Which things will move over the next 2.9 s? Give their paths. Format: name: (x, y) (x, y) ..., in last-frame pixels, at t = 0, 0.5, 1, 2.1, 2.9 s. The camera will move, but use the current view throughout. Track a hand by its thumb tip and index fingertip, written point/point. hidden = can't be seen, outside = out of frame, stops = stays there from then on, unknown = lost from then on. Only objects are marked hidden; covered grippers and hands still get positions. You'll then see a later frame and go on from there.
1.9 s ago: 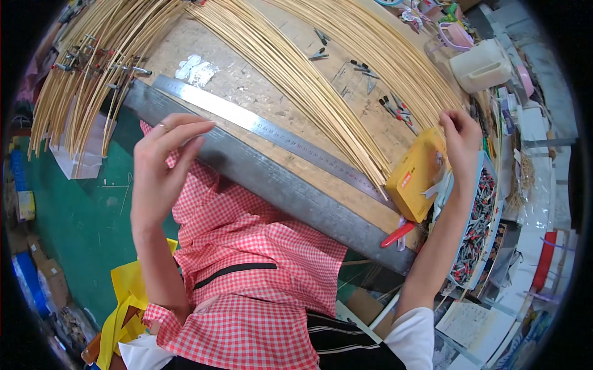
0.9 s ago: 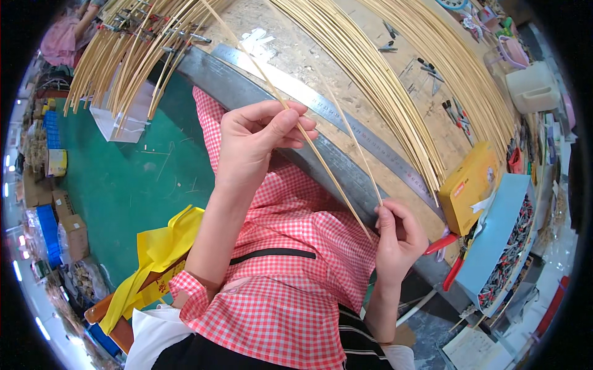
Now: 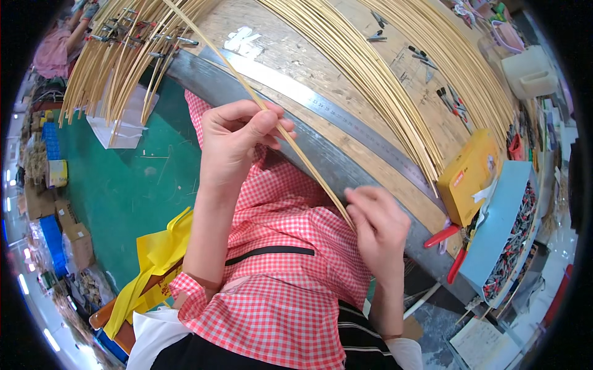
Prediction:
bunch of thin bamboo strips: (264, 109) (272, 117) (276, 113) (282, 114) (289, 118)
left hand: (269, 112)/(278, 112) (280, 123)/(287, 124) (284, 119)/(292, 118) (290, 123)/(297, 120) (297, 128)/(302, 126)
right hand: (359, 204)/(358, 190) (392, 120)/(390, 116) (420, 179)/(420, 180) (370, 222)/(374, 227) (353, 221)/(357, 215)

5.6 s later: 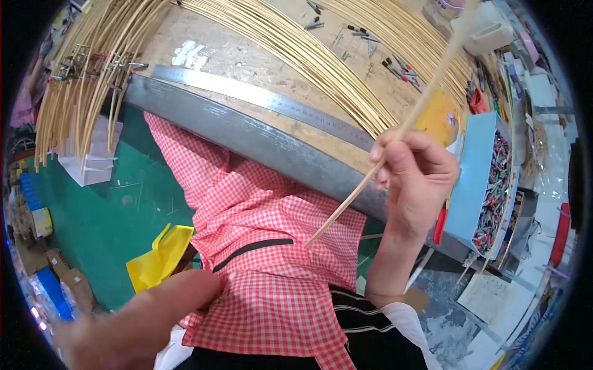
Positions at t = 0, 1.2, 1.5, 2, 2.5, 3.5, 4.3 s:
bunch of thin bamboo strips: (400, 137) (428, 117) (362, 97) (311, 55) (318, 70) (368, 107) (393, 135)
metal clip with black tips: hidden hidden hidden hidden (316, 145) (327, 150) (313, 173)
left hand: outside (332, 157)/(340, 139) (290, 142)/(294, 127) (257, 124)/(266, 123) (270, 131)/(279, 133) (300, 152)/(304, 152) (291, 168)/(298, 170)
right hand: (390, 144)/(388, 139) (366, 133)/(374, 130) (320, 120)/(322, 125) (393, 64)/(395, 59) (333, 157)/(328, 135) (331, 160)/(327, 146) (413, 134)/(408, 118)

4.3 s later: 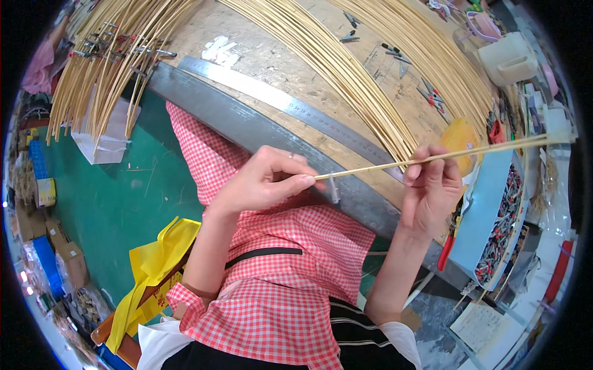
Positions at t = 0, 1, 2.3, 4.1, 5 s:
bunch of thin bamboo strips: (417, 161) (364, 176) (347, 133) (347, 181) (351, 181)
metal clip with black tips: (334, 190) (211, 204) hidden (194, 207) (195, 203)
left hand: (312, 181)/(317, 184) (315, 186)/(321, 175) (292, 152)/(296, 155) (321, 191)/(325, 178) (320, 185)/(322, 188)
right hand: (436, 162)/(433, 145) (404, 169)/(398, 160) (423, 98)/(425, 91) (312, 191)/(308, 190) (396, 158)/(394, 146)

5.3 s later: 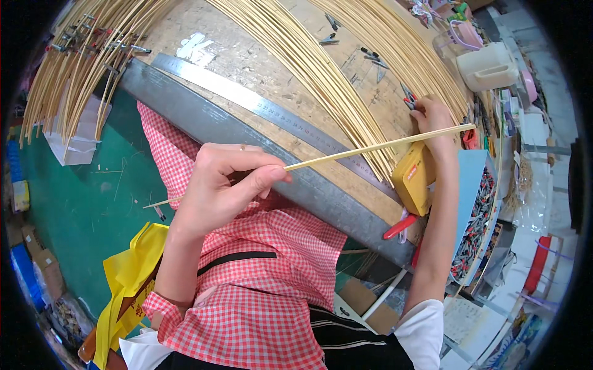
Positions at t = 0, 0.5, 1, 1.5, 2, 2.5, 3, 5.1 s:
bunch of thin bamboo strips: (315, 162) (303, 158) (293, 165) (295, 170) (310, 193) (295, 154) (243, 29) hidden
metal clip with black tips: (159, 213) (155, 214) (147, 216) (147, 216) (163, 218) (176, 158) (125, 87) hidden
metal clip with red tips: hidden hidden hidden (206, 193) (351, 207) (414, 201) (384, 31) hidden
small metal clip: hidden hidden (329, 169) (324, 169) (400, 196) (474, 226) hidden hidden
left hand: (279, 172)/(280, 177) (276, 166)/(279, 170) (286, 166)/(288, 166) (297, 173)/(296, 168) (296, 180)/(303, 176) (136, 113)/(142, 105) (85, 109)/(84, 101) unknown
right hand: (420, 109)/(420, 105) (408, 108)/(409, 102) (332, 176)/(327, 157) (324, 180)/(317, 161) (391, 184)/(377, 178) (484, 214)/(482, 204) (469, 195)/(467, 181) (447, 99)/(449, 98)

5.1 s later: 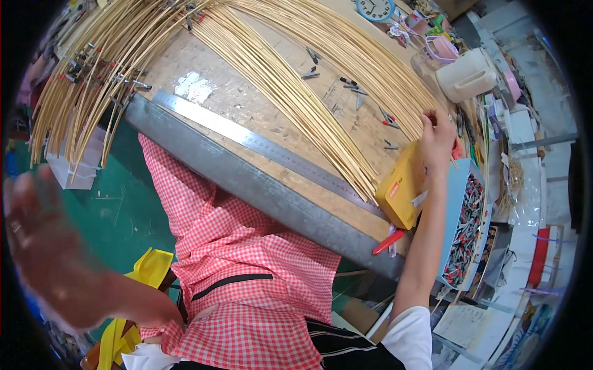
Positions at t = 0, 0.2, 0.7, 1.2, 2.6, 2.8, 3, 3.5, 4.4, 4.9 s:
bunch of thin bamboo strips: hidden hidden (268, 152) (220, 150) (214, 157) (215, 159) (214, 158) (221, 157) (215, 158) (219, 153)
left hand: (49, 256)/(39, 226) (208, 194)/(218, 183) (265, 165)/(270, 142) (228, 155)/(236, 143) (229, 167)/(233, 158) (231, 169)/(233, 158) (231, 170)/(233, 159) (240, 172)/(244, 164) (235, 172)/(239, 162) (244, 174)/(246, 165)
right hand: (425, 117)/(426, 116) (424, 158)/(427, 156) (321, 231)/(324, 225) (297, 231)/(298, 227) (331, 196)/(330, 187) (344, 162)/(343, 160) (347, 160)/(347, 160) (424, 217)/(421, 223) (318, 236)/(322, 235) (293, 231)/(296, 226)

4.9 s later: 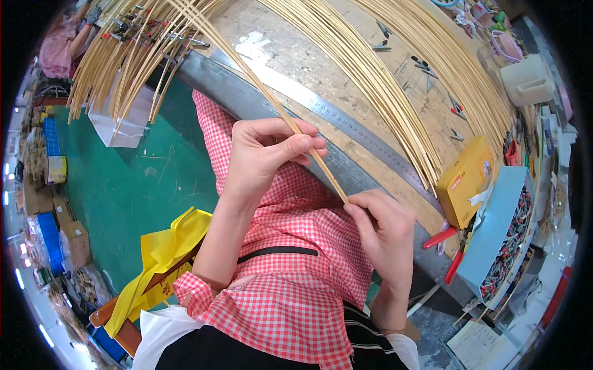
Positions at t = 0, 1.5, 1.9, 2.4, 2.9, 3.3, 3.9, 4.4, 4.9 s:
bunch of thin bamboo strips: (283, 113) (475, 152) (404, 88) (404, 93) (408, 110) (423, 128) (421, 131) (422, 142) (422, 153)
metal clip with black tips: hidden hidden hidden (412, 143) (371, 181) (398, 156) (389, 160) (387, 161) (378, 172)
left hand: (309, 139)/(312, 129) (390, 177)/(402, 163) (323, 138)/(332, 132) (333, 143)/(340, 143) (339, 152)/(346, 151) (348, 164)/(353, 164) (346, 164)/(352, 164) (346, 167)/(351, 166) (341, 172)/(347, 173)
right hand: (351, 208)/(356, 203) (426, 160)/(433, 161) (448, 130)/(448, 117) (413, 152)/(414, 137) (378, 195)/(381, 180) (395, 171)/(396, 153) (387, 170)/(388, 156) (384, 172)/(385, 158) (397, 181)/(401, 155)

